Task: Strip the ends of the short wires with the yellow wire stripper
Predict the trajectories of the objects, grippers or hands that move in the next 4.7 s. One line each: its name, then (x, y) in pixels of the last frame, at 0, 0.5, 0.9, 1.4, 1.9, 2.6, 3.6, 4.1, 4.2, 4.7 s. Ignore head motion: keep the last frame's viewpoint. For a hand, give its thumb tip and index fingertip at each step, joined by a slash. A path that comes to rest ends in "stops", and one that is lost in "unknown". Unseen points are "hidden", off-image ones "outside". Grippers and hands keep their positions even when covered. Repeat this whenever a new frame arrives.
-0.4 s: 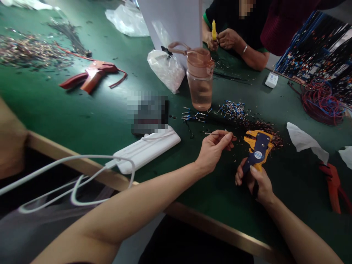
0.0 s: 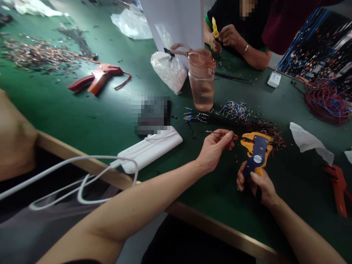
short black wires: (221, 134) (224, 137) (224, 136) (226, 137) (227, 137) (227, 141) (232, 151) (232, 151) (231, 150) (230, 149)
left hand: (236, 133)/(232, 137) (239, 136)/(235, 139) (238, 135)/(234, 139) (239, 136)/(235, 140) (240, 136)/(236, 140) (242, 142)/(238, 141) (248, 154)/(246, 153) (247, 155)/(247, 153) (248, 154)/(246, 152) (246, 152)/(245, 151)
right hand: (251, 173)/(241, 170) (249, 173)/(244, 175) (254, 176)/(239, 168) (252, 179)/(237, 171) (249, 179)/(242, 179) (251, 167)/(242, 161) (244, 171)/(236, 172) (248, 166)/(243, 172) (250, 165)/(245, 172) (246, 169)/(237, 171)

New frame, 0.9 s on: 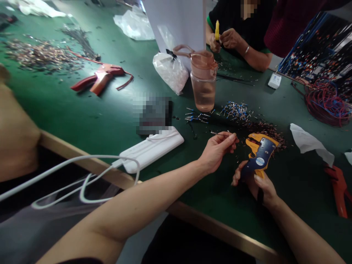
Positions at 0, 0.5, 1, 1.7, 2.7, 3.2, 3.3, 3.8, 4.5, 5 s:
short black wires: (225, 136) (227, 137) (227, 137) (228, 141) (233, 152) (233, 151) (232, 151) (231, 149) (233, 152) (228, 141)
left hand: (239, 136)/(235, 140) (240, 137)/(236, 140) (241, 137)/(237, 141) (243, 143)/(239, 142) (249, 155)/(246, 154) (248, 155)/(247, 154) (248, 154)/(247, 152) (247, 152)/(245, 151) (247, 156)/(248, 156) (243, 142)/(240, 143)
right hand: (255, 177)/(240, 169) (252, 180)/(238, 172) (250, 180)/(243, 179) (252, 167)/(242, 161) (244, 171)/(237, 172) (249, 167)/(243, 173) (250, 165)/(246, 172) (246, 170)/(238, 171) (247, 168)/(242, 176) (253, 169)/(243, 166)

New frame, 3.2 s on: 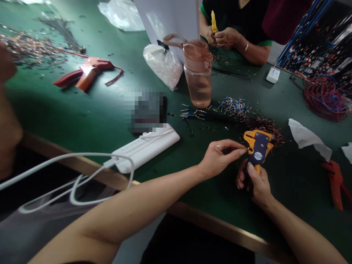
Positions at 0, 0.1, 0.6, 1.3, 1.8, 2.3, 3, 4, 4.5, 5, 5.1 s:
short black wires: (231, 148) (230, 147) (229, 146) (231, 149) (225, 137) (223, 133) (227, 136) (222, 134) (229, 145) (234, 152) (234, 152)
left hand: (246, 152)/(246, 150) (247, 151)/(245, 149) (245, 149)/(244, 148) (246, 152)/(246, 153) (241, 138)/(238, 139) (237, 132)/(234, 135) (239, 136)/(236, 139) (237, 133)/(232, 134) (244, 145)/(241, 145) (248, 154)/(246, 156) (248, 154)/(247, 156)
right hand: (247, 163)/(242, 169) (249, 162)/(244, 169) (244, 167)/(236, 168) (245, 165)/(240, 173) (251, 166)/(241, 163) (253, 175)/(239, 169) (252, 176)/(239, 175) (253, 166)/(241, 159) (245, 169)/(237, 163) (246, 165)/(239, 172) (247, 165)/(240, 173)

